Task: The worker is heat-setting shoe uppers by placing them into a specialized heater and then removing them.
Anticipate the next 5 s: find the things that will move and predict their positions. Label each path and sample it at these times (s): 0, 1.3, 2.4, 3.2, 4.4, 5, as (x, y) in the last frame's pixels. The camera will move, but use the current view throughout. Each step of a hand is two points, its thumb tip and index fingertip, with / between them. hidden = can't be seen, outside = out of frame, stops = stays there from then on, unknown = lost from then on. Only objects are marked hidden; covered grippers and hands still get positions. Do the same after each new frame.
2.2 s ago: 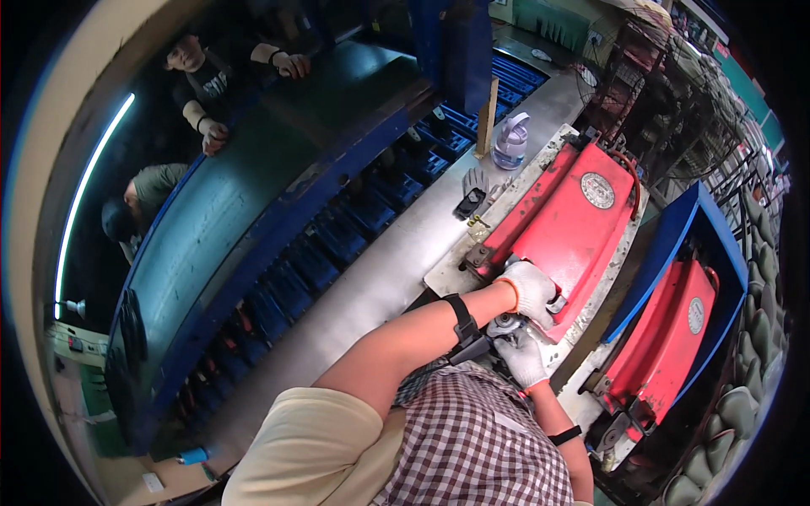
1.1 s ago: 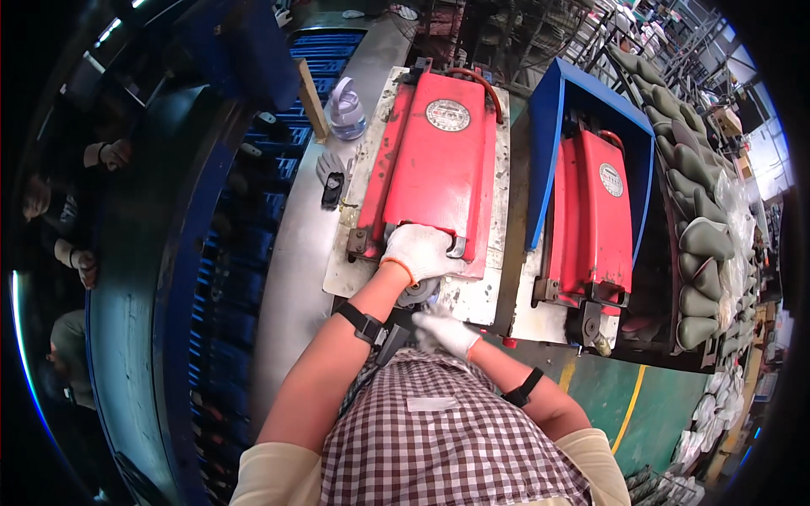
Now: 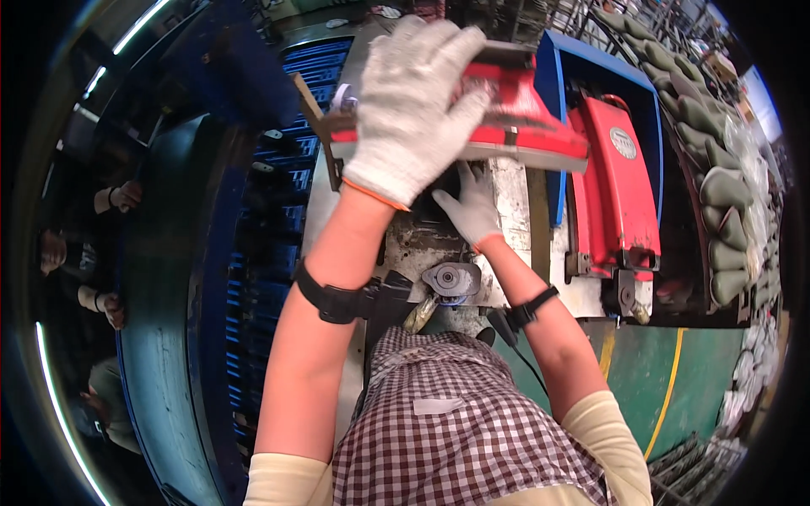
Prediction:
red heater lid: (487, 114) (460, 99) (460, 99) (460, 99) (460, 99) (471, 131)
black shoe on green last: hidden hidden hidden hidden (446, 180) (452, 196)
left hand: (478, 91)/(478, 39) (412, 292)/(398, 252) (260, 277)/(259, 284) (222, 349)/(233, 344) (327, 169)/(259, 111) (491, 97)/(482, 91)
right hand: (437, 194)/(466, 160) (522, 321)/(464, 306) (446, 288)/(439, 269) (441, 290)/(433, 272) (433, 187)/(449, 155) (493, 264)/(493, 261)

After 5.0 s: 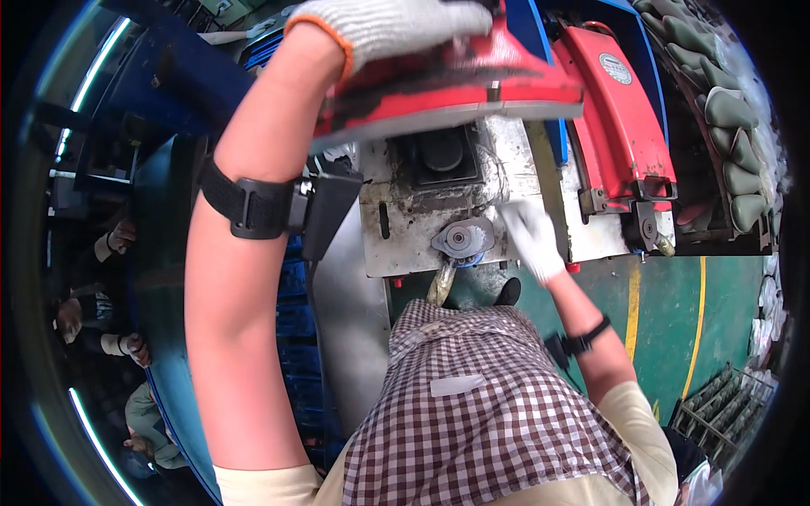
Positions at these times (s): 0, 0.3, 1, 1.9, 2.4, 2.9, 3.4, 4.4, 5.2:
red heater lid: (449, 76) (441, 102) (435, 110) stops
red heater lid: (618, 116) (618, 116) (618, 116) (618, 116) (618, 114) (649, 105) (665, 59) (650, 47) (650, 47)
metal latch with brass-colored lever: (456, 253) (456, 253) (478, 247) (472, 241) stops
metal latch with brass-colored lever: (652, 234) (652, 234) (652, 234) (638, 232) (637, 240) (641, 247) stops
black shoe on green last: hidden hidden hidden hidden hidden hidden (620, 157) (533, 282) (513, 271)
left hand: (460, 32)/(448, 29) (494, 163)/(474, 168) (486, 205)/(463, 199) (510, 170)/(504, 160) (638, 226)/(653, 205) (697, 154)/(703, 144) (647, 59)/(630, 35) (512, 280)/(475, 238) (466, 300)/(407, 222)
right hand: (504, 214)/(503, 211) (492, 302)/(483, 291) (512, 256)/(501, 260) (650, 219)/(657, 212) (627, 267)/(628, 265) (618, 191)/(625, 167) (644, 165)/(626, 163) (591, 270)/(540, 269) (561, 253)/(516, 295)

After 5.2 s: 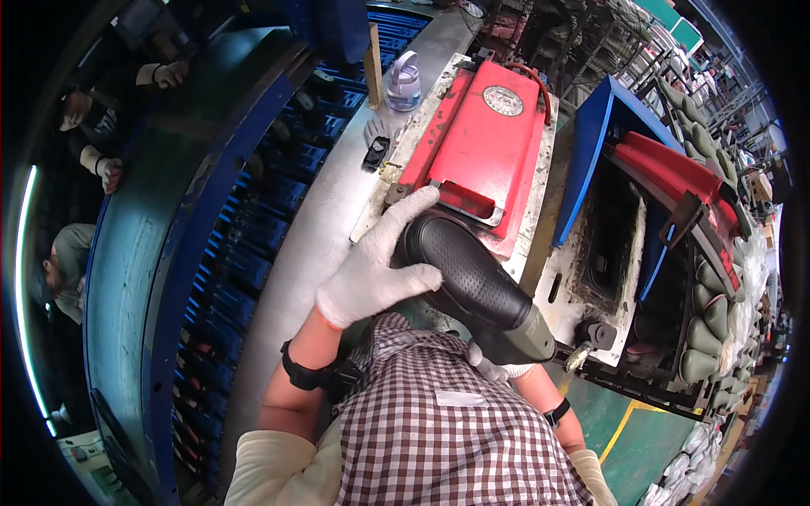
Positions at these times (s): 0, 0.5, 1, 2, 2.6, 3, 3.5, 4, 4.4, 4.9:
red heater lid: (683, 196) (683, 196) (683, 196) (683, 196) (683, 196) (683, 196) (683, 196) (683, 196) (697, 211) (693, 224)
black shoe on green last: (478, 285) (460, 263) (384, 228) (225, 200) (248, 201) (248, 201) hidden hidden hidden hidden
black shoe on green last: hidden hidden hidden hidden (214, 271) (221, 272) (362, 231) (597, 261) (606, 239) (594, 248)
left hand: (436, 275)/(423, 193) (386, 202)/(402, 188) (345, 246)/(390, 227) (233, 209)/(206, 216) (201, 265)/(214, 267) (215, 273)/(224, 271) (347, 292)/(377, 252) (568, 200)/(531, 127) (736, 219)/(738, 152) (736, 196)/(729, 186)
right hand: (521, 300)/(468, 311) (498, 298)/(475, 288) (419, 259)/(413, 231) (470, 278)/(471, 255) (481, 280)/(485, 262) (480, 279)/(484, 261) (442, 311)/(455, 259) (597, 278)/(611, 256) (590, 248)/(614, 230) (592, 242)/(613, 232)

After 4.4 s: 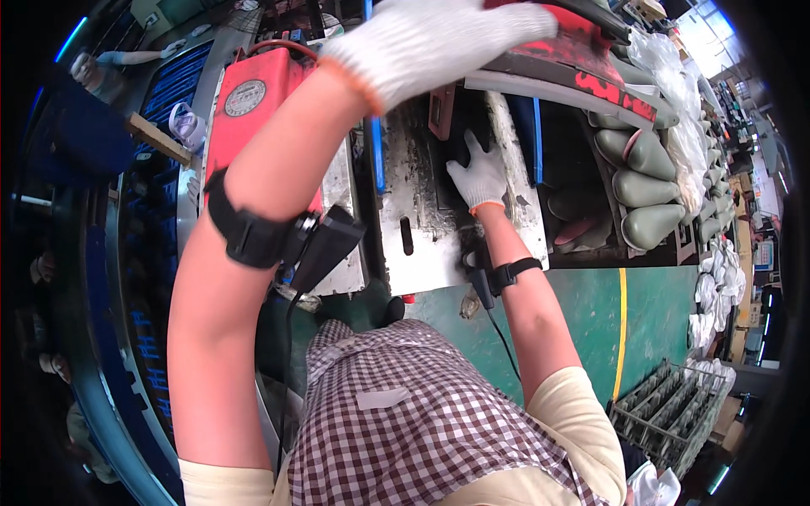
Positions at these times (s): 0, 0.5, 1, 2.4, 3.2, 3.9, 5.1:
red heater lid: (563, 57) (568, 72) (499, 109) (458, 134) stops
metal latch with brass-colored lever: (473, 285) (473, 285) (473, 285) (509, 247) (514, 248) stops
black shoe on green last: (466, 145) (457, 162) hidden hidden hidden hidden hidden
left hand: (568, 36)/outside (569, 6)/(557, 3) (528, 160)/(528, 134) (290, 235)/(281, 232) (321, 236)/(290, 235) (293, 203)/(289, 236) (255, 218)/(259, 197)
right hand: (452, 165)/(470, 131) (450, 159)/(471, 133) (536, 273)/(525, 273) (532, 233)/(534, 237) (536, 227)/(541, 231) stops

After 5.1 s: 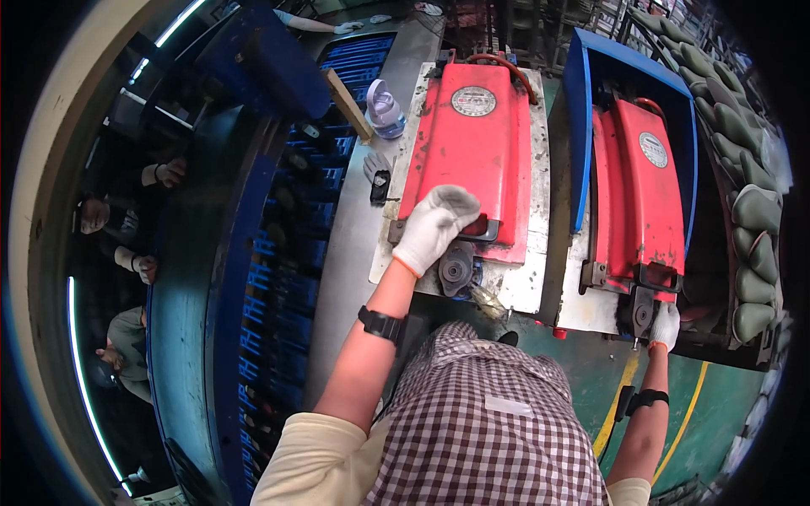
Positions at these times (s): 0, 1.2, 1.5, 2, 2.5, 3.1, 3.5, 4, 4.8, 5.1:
red heater lid: (471, 152) (475, 158) (474, 156) (475, 158) (476, 156) (504, 126) (475, 95) stops
metal latch with brass-colored lever: (466, 281) (472, 281) (470, 283) (470, 284) (460, 285) (433, 299) stops
black shoe on green last: hidden hidden hidden hidden hidden (466, 195) (481, 178) (343, 234) (278, 241) (274, 248)
left hand: (450, 214)/(462, 195) (499, 253)/(481, 240) (499, 253)/(482, 239) (501, 255)/(485, 240) (499, 251)/(479, 238) (490, 104)/(492, 38) (393, 157)/(388, 114) (341, 256)/(364, 242) (283, 254)/(268, 269) (259, 314)/(264, 322)
right hand: (664, 300)/(663, 306) (479, 296)/(486, 300) (479, 294)/(482, 307) (473, 290)/(480, 305) (424, 292)/(427, 321) (473, 195)/(505, 174) (486, 174)/(503, 152) (400, 263)/(402, 229) (456, 265)/(456, 254) (458, 263)/(456, 254)

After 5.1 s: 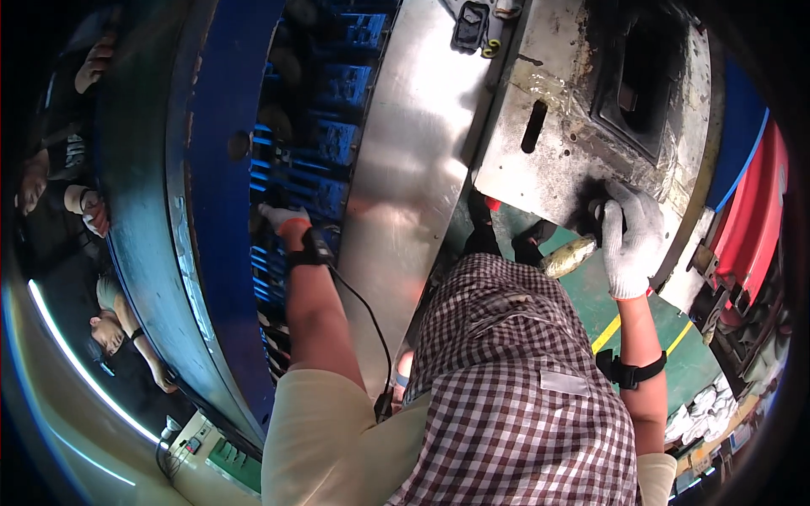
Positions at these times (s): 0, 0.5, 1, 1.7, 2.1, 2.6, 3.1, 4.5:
red heater lid: hidden hidden hidden hidden hidden (690, 77) (663, 67) (679, 74)
metal latch with brass-colored lever: (576, 247) (576, 247) (576, 247) (576, 247) (576, 247) (604, 236) (624, 252) (646, 251)
metal latch with brass-colored lever: (713, 325) (713, 325) (713, 325) (713, 325) (713, 325) (713, 325) (713, 325) (691, 304)
black shoe on green last: (268, 202) (281, 217) (588, 164) (740, 132) (763, 205) hidden hidden hidden
left hand: (260, 199)/(267, 204) (269, 223)/(282, 212) (472, 206)/(500, 177) unknown
right hand: (613, 203)/(614, 187) (613, 203)/(612, 187) (540, 207)/(569, 127) (616, 74)/(651, 48) (671, 195)/(662, 186) (563, 268)/(541, 227) (593, 262)/(573, 249) (690, 330)/(692, 328)

